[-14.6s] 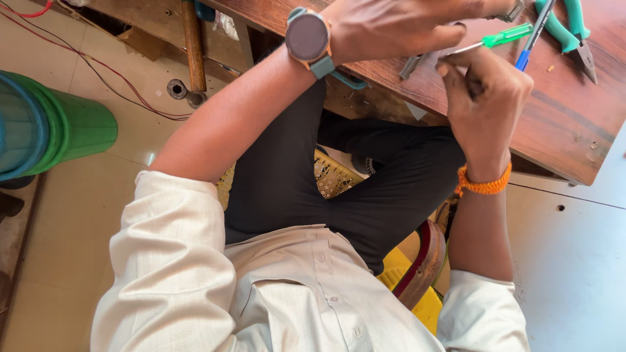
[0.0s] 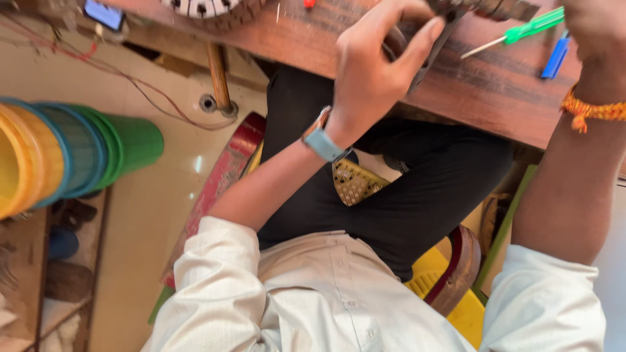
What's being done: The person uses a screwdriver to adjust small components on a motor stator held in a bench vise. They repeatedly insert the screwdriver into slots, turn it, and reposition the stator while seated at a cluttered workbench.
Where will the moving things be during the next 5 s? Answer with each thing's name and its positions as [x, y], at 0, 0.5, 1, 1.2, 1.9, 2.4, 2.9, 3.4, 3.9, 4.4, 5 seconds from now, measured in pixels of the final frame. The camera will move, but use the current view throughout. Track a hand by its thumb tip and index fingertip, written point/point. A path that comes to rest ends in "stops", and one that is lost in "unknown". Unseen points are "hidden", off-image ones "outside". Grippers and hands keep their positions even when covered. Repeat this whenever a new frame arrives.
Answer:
motor stator with copper windings on a shaft: [479, 5] outside [472, 13] [473, 11] [463, 8] outside outside outside outside outside outside
left hand: [445, 28]/[436, 13] [455, 27]/outside [442, 39]/outside [435, 31]/outside [410, 46]/outside [461, 20]/outside unknown
right hand: outside/[549, 1] [527, 3]/outside [508, 47]/[495, 38] [507, 53]/[498, 37] [469, 70]/[450, 43] [481, 64]/[477, 31] [487, 62]/[480, 22] [550, 62]/[559, 63] outside outside outside

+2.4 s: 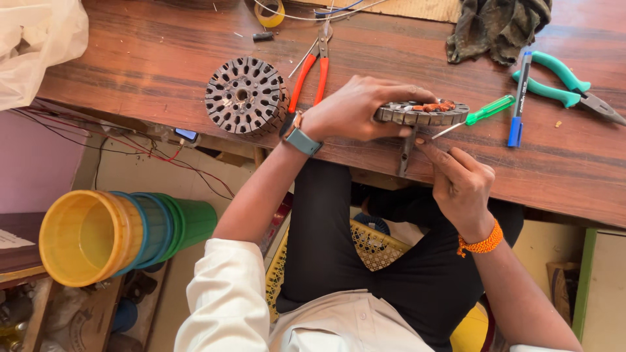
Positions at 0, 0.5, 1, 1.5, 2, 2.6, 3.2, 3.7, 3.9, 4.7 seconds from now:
motor stator with copper windings on a shaft: [422, 112] [426, 107] [430, 100] [438, 76] [436, 77] [439, 75] [432, 74] [441, 71] [430, 76] [438, 78]
right hand: [439, 157]/[422, 138] [440, 156]/[420, 133] [454, 160]/[457, 161] [446, 36]/[443, 31] [494, 26]/[492, 26] [469, 93]/[469, 89] [461, 125]/[463, 127] [481, 26]/[478, 25] [506, 22]/[511, 21] [448, 125]/[457, 129]

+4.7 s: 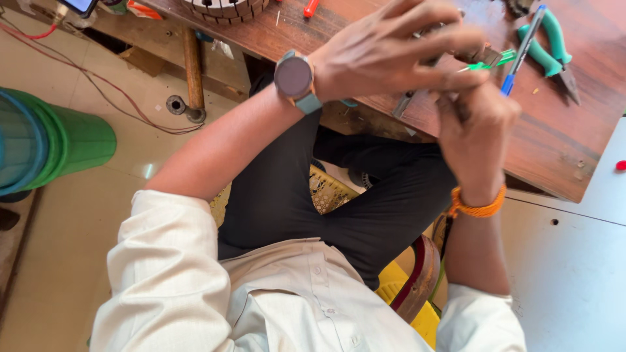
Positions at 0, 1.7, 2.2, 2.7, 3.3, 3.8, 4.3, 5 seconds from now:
left hand: [428, 74]/[464, 60] [452, 61]/[462, 33] [423, 91]/[432, 81] [433, 68]/[433, 63] [436, 61]/[432, 50] [451, 65]/[475, 39] [443, 61]/[460, 34] [422, 81]/[423, 78]
right hand: [435, 94]/[444, 100] [483, 78]/[482, 75] [462, 113]/[468, 111] [491, 21]/[498, 41] [512, 13]/[517, 20] [519, 65]/[518, 62] [461, 87]/[457, 85] [488, 51]/[497, 58]

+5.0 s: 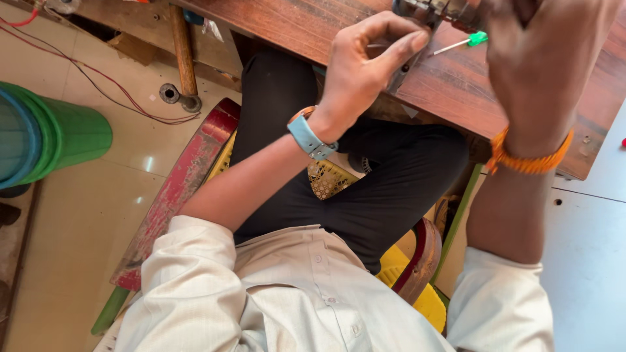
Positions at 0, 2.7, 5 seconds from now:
motor stator with copper windings on a shaft: [448, 8] hidden [475, 11]
right hand: [494, 7]/[504, 14] [432, 80]/[429, 77] [461, 71]/[445, 59]

